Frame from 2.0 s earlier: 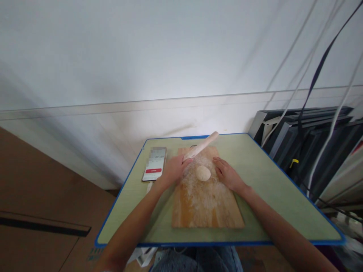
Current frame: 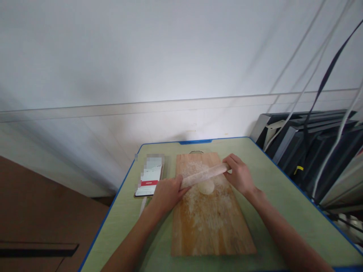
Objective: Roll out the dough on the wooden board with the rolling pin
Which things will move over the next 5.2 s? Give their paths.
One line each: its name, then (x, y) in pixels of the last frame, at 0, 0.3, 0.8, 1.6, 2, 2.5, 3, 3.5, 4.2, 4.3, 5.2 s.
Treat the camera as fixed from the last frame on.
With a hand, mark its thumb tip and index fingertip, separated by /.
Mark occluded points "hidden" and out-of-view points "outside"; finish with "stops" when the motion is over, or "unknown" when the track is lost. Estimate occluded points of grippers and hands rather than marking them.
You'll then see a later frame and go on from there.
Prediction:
wooden rolling pin: (203, 175) (206, 183) (205, 185) (205, 185) (205, 181) (205, 177) (206, 184) (207, 188) (205, 178) (205, 178) (208, 190)
left hand: (188, 187)/(179, 186) (191, 192)/(181, 189) (193, 194)/(181, 191) (194, 194)/(185, 195) (195, 190)/(181, 193) (198, 179)/(180, 186) (194, 191)/(183, 190) (195, 197)/(183, 193) (197, 177)/(180, 185) (197, 177)/(181, 185) (187, 186)/(183, 194)
right hand: (226, 168)/(221, 167) (231, 177)/(228, 178) (231, 182)/(229, 183) (234, 188)/(231, 192) unknown

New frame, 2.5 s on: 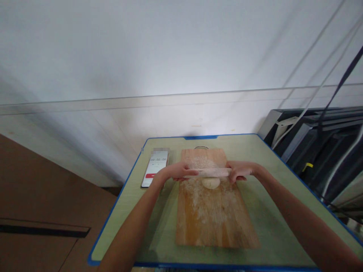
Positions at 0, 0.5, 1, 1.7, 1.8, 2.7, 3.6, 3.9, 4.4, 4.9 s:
wooden rolling pin: (209, 172) (210, 179) (211, 183) (210, 172) (209, 172) (212, 185) (214, 180) (212, 174) (211, 168) (211, 166)
piece of pale dough: (211, 181) (211, 182) (212, 183) (211, 181) (212, 181) (212, 184) (212, 182) (211, 180) (211, 175) (210, 172)
left hand: (202, 173)/(184, 179) (198, 185)/(187, 183) (199, 191)/(187, 186) (202, 172)/(185, 178) (202, 172)/(185, 179) (191, 180)/(187, 187) (197, 174)/(195, 169) (196, 166)/(194, 160) (194, 160)/(193, 153) (193, 157)/(191, 151)
right hand: (232, 182)/(236, 180) (235, 181)/(234, 184) (235, 185)/(234, 187) (223, 180)/(226, 178) (221, 175)/(228, 176) (232, 175)/(235, 186) (232, 171)/(224, 161) (227, 163)/(221, 155) (225, 157)/(217, 148) (222, 157)/(217, 148)

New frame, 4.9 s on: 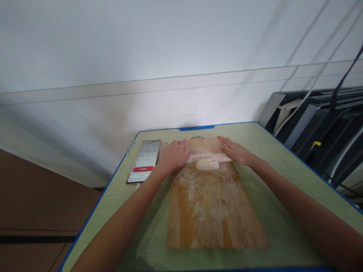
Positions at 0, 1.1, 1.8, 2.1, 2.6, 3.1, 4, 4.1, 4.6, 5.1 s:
wooden rolling pin: (208, 158) (208, 179) (210, 189) (210, 182) (208, 166) (207, 159) (203, 152) (202, 153) (228, 120) (229, 128)
piece of pale dough: (207, 164) (209, 178) (210, 181) (209, 179) (207, 169) (207, 165) (209, 169) (209, 170) (204, 161) (208, 170)
left hand: (187, 148)/(186, 142) (190, 175)/(186, 162) (192, 192)/(187, 172) (193, 179)/(189, 164) (190, 157)/(188, 157) (190, 149)/(186, 152) (208, 178)/(211, 175) (207, 178)/(212, 174) (204, 162)/(199, 156) (212, 170)/(205, 163)
right hand: (220, 147)/(214, 138) (230, 177)/(223, 165) (230, 195)/(225, 172) (224, 187)/(222, 165) (219, 160)/(216, 152) (216, 151)/(212, 146) (219, 159)/(225, 164) (219, 159)/(225, 164) (220, 158)/(226, 159) (211, 172)/(226, 167)

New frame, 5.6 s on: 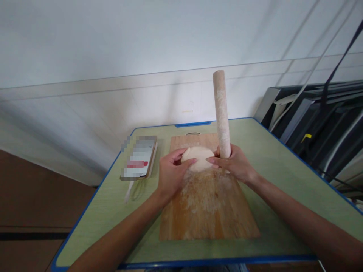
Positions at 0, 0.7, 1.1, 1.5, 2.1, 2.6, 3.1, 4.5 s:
wooden rolling pin: (222, 118) (235, 109) (211, 127) (207, 159) (205, 161) (207, 163) (210, 175) (208, 155)
piece of pale dough: (199, 159) (209, 163) (209, 164) (202, 168) (201, 166) (202, 168) (203, 168) (203, 162)
left hand: (197, 159)/(192, 151) (215, 173)/(214, 155) (212, 173)/(214, 155) (187, 155)/(186, 147) (188, 154)/(192, 154) (190, 154)/(193, 148) (192, 169)/(195, 154) (193, 138)/(189, 138)
right hand: (208, 159)/(218, 157) (226, 140)/(233, 142) (225, 148)/(233, 150) (220, 162)/(230, 161) (219, 158)/(227, 162) (220, 162)/(217, 154) (225, 184)/(222, 160) (216, 140)/(212, 141)

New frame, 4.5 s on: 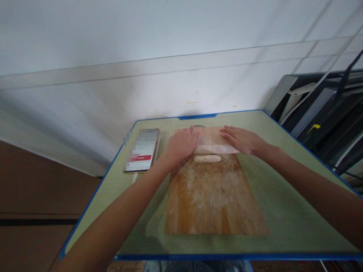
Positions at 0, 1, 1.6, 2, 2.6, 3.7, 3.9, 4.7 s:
wooden rolling pin: (213, 149) (211, 144) (211, 146) (212, 151) (213, 161) (212, 182) (211, 186) (212, 173)
piece of pale dough: (208, 156) (208, 154) (208, 156) (208, 158) (208, 162) (208, 164) (208, 166) (209, 168)
left hand: (198, 131)/(193, 131) (196, 129)/(193, 133) (199, 133)/(194, 129) (200, 141)/(197, 136) (200, 158)/(197, 146) (198, 198)/(194, 173) (199, 205)/(195, 178) (199, 155)/(198, 152)
right hand: (222, 134)/(217, 134) (222, 128)/(219, 129) (223, 131)/(219, 132) (227, 140)/(224, 142) (232, 155)/(228, 150) (235, 186)/(231, 169) (235, 192)/(232, 174) (233, 184)/(230, 169)

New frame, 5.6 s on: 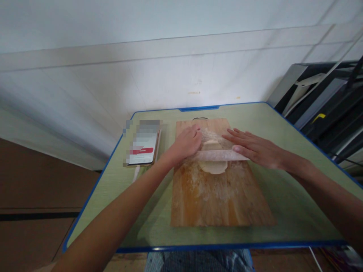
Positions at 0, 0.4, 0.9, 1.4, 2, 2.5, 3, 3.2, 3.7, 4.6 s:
wooden rolling pin: (216, 155) (215, 158) (217, 163) (220, 167) (224, 178) (223, 187) (219, 165) (217, 161) (219, 157) (222, 171)
piece of pale dough: (213, 157) (213, 159) (214, 163) (215, 163) (216, 160) (215, 162) (215, 163) (214, 162) (213, 161) (216, 164)
left hand: (198, 132)/(201, 135) (199, 136)/(204, 137) (205, 145)/(205, 138) (201, 152)/(202, 137) (208, 175)/(208, 149) (206, 193)/(209, 166) (202, 158)/(197, 141) (197, 145)/(194, 130) (202, 142)/(196, 131) (216, 168)/(201, 143)
right hand: (231, 148)/(222, 137) (230, 155)/(222, 141) (233, 163)/(225, 145) (235, 174)/(227, 151) (241, 193)/(233, 163) (251, 197)/(240, 182) (247, 166)/(238, 161) (244, 163)/(233, 157) (238, 151)/(228, 138) (244, 184)/(238, 156)

